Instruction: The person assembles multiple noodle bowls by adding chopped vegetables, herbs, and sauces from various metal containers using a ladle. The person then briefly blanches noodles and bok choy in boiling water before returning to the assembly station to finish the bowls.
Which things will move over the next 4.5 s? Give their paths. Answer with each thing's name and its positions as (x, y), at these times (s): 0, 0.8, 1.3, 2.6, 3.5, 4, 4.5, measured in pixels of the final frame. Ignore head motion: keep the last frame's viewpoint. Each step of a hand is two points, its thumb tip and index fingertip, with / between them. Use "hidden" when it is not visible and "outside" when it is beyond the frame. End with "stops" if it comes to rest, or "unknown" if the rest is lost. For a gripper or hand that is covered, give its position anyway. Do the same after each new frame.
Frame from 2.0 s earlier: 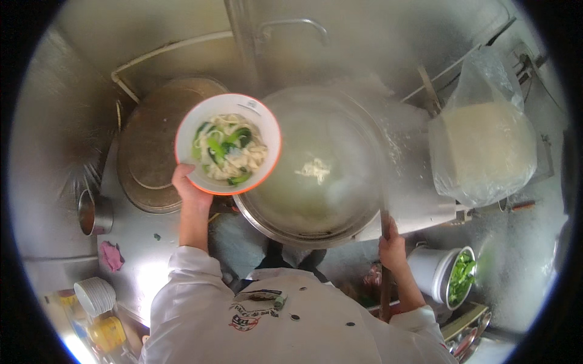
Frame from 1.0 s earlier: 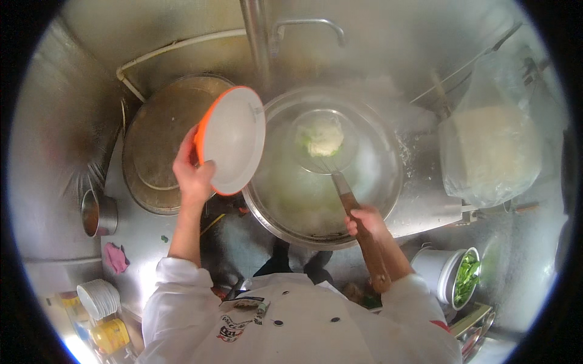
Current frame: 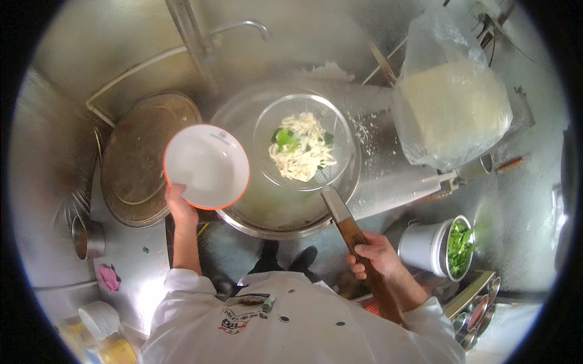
white bowl with orange rim: (207, 167) (273, 146) (245, 163) (205, 154) (223, 149) (429, 255) (455, 320)
mesh strainer with wooden handle: (321, 180) (313, 138) (314, 110) (374, 174) (342, 151) (342, 151) hidden
left hand: (181, 185)/(183, 169) (243, 161)/(247, 153) (209, 181)/(222, 167) (171, 183)/(178, 162) (175, 152)/(191, 140) (430, 224)/(426, 225) (466, 292)/(463, 299)
right hand: (356, 249)/(349, 239) (350, 243)/(356, 216) (365, 215)/(375, 182) (391, 238)/(397, 215) (340, 222)/(344, 227) outside outside

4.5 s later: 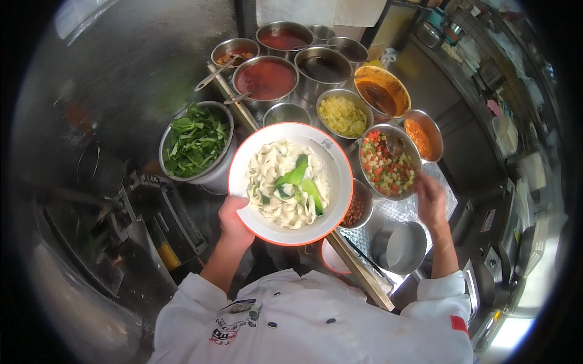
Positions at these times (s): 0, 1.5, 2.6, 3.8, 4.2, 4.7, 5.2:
white bowl with orange rim: (291, 184) (326, 167) (311, 169) (285, 150) (289, 146) (236, 181) (237, 188)
metal serving spoon: (405, 164) (409, 163) (389, 170) hidden hidden hidden hidden
small steel ladle: hidden hidden hidden (373, 121) (364, 127) (378, 117) (358, 114)
left hand: (241, 198)/(259, 174) (281, 173)/(300, 152) (265, 180)/(277, 151) (237, 162)/(252, 137) (244, 160)/(256, 135) (192, 207)/(204, 175) (195, 215)/(208, 183)
right hand: (418, 178)/(415, 172) (430, 193)/(426, 183) (440, 197)/(430, 185) (401, 122)/(392, 120) (415, 166)/(403, 153) (407, 147)/(402, 138) (318, 169)/(318, 156)

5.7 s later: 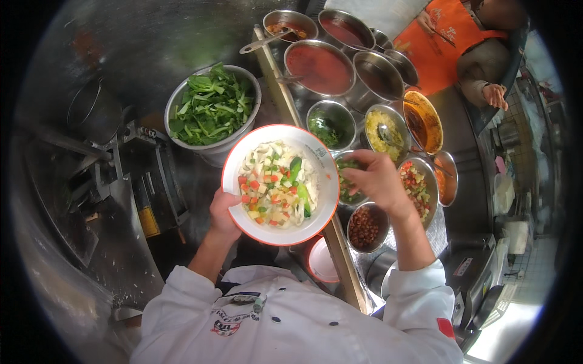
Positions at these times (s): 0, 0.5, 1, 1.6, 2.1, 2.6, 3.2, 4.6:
white bowl with orange rim: (281, 185) (274, 179) (281, 175) (283, 200) (282, 187) (286, 197) (287, 208) (182, 98)
left hand: (234, 197)/(253, 170) (229, 193)/(248, 165) (235, 187)/(254, 160) (237, 214)/(254, 184) (237, 199)/(257, 173) (236, 210)/(257, 183) (238, 221)/(259, 198) (114, 127)/(143, 96)
right hand: (338, 174)/(335, 163) (320, 138)/(321, 136) (314, 135)/(313, 127) (325, 135)/(322, 133) (330, 121)/(330, 114) (355, 221)/(360, 214) (347, 221)/(350, 212) (422, 110)/(421, 113)

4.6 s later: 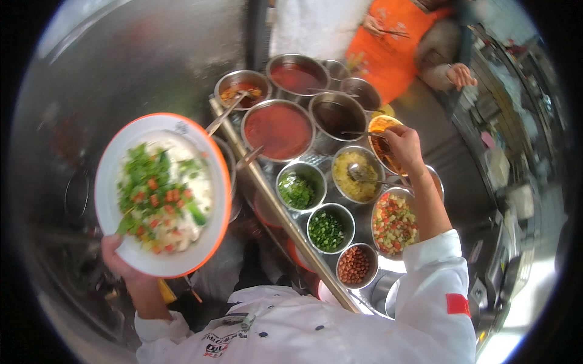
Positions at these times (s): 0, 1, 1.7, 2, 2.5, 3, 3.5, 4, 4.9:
white bowl with orange rim: (162, 195) (326, 152) (320, 150) (320, 150) (320, 151) (337, 147) (355, 146) (350, 146) (326, 162)
chili-stained long ladle: (387, 157) (403, 153) (398, 156) (399, 157) (395, 154) (408, 153) (414, 146) (401, 148) (413, 157)
steel ladle with dark handle: (355, 133) (374, 133) stops
left hand: (114, 235)/(128, 199) (278, 151)/(297, 132) (277, 148)/(292, 130) (278, 146)/(292, 130) (279, 148)/(292, 133) (299, 145)/(308, 130) (317, 143)/(328, 131) (311, 144)/(321, 132) (278, 165)/(292, 140)
right hand: (391, 133)/(391, 136) (423, 159)/(425, 161) (418, 169)/(415, 164) (418, 167)/(412, 163) (422, 159)/(414, 158) (444, 162)/(437, 160) (455, 195)/(451, 181) (454, 183)/(445, 175) (427, 189)/(427, 179)

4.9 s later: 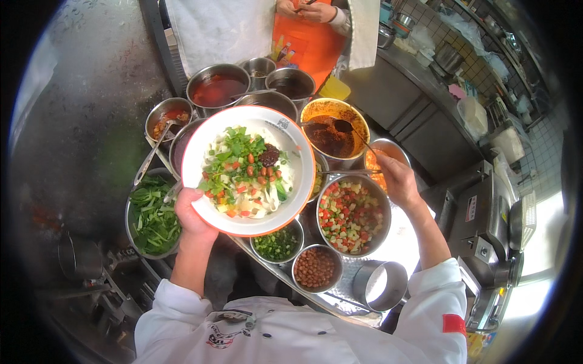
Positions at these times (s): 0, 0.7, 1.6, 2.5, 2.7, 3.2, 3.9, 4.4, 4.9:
white bowl with orange rim: (248, 171) (259, 194) (254, 179) (254, 174) (246, 174) (246, 170) (248, 172) (261, 161) (284, 149)
chili-stained long ladle: (357, 136) (370, 149) (304, 174) (365, 122) (344, 134) (339, 130) (341, 120) (351, 121) (344, 127)
left hand: (196, 189)/(211, 158) (211, 219)/(220, 186) (212, 194)/(223, 173) (207, 195)/(219, 163) (198, 195)/(210, 161) (199, 192)/(211, 162) (202, 191)/(213, 158) (218, 177)/(229, 151) (244, 162)/(254, 148)
right hand: (382, 167)/(378, 156) (392, 170)/(387, 162) (377, 193)/(363, 184) (415, 151)/(405, 140) (371, 160)/(368, 151) (372, 146)/(370, 141) (373, 114)/(367, 114) (392, 122)/(386, 120) (412, 169)/(399, 156)

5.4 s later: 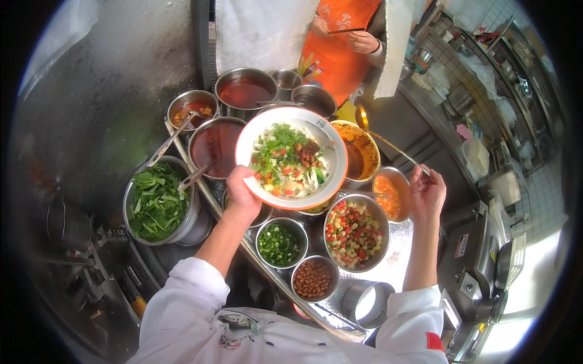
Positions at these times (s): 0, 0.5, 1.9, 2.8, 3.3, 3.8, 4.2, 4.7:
white bowl with orange rim: (291, 159) (264, 210) (223, 176) (250, 134) (229, 128) (233, 126) (247, 122) (218, 120)
chili-stained long ladle: (383, 140) hidden (372, 169) stops
steel ladle with dark handle: hidden hidden (331, 145) (316, 125) (337, 151) (340, 129) (311, 109) (341, 121)
left hand: (249, 168)/(260, 154) (226, 226)/(231, 224) (173, 202)/(182, 171) (210, 147)/(220, 136) (188, 140)/(199, 126) (194, 136)/(206, 124) (209, 133)/(218, 126) (175, 137)/(188, 121)
right hand: (429, 170)/(420, 166) (418, 148)/(418, 150) (385, 141)/(371, 142) (384, 190)/(372, 174) (365, 154)/(357, 154) (398, 134)/(384, 135) (394, 122)/(375, 122) (407, 134)/(392, 133)

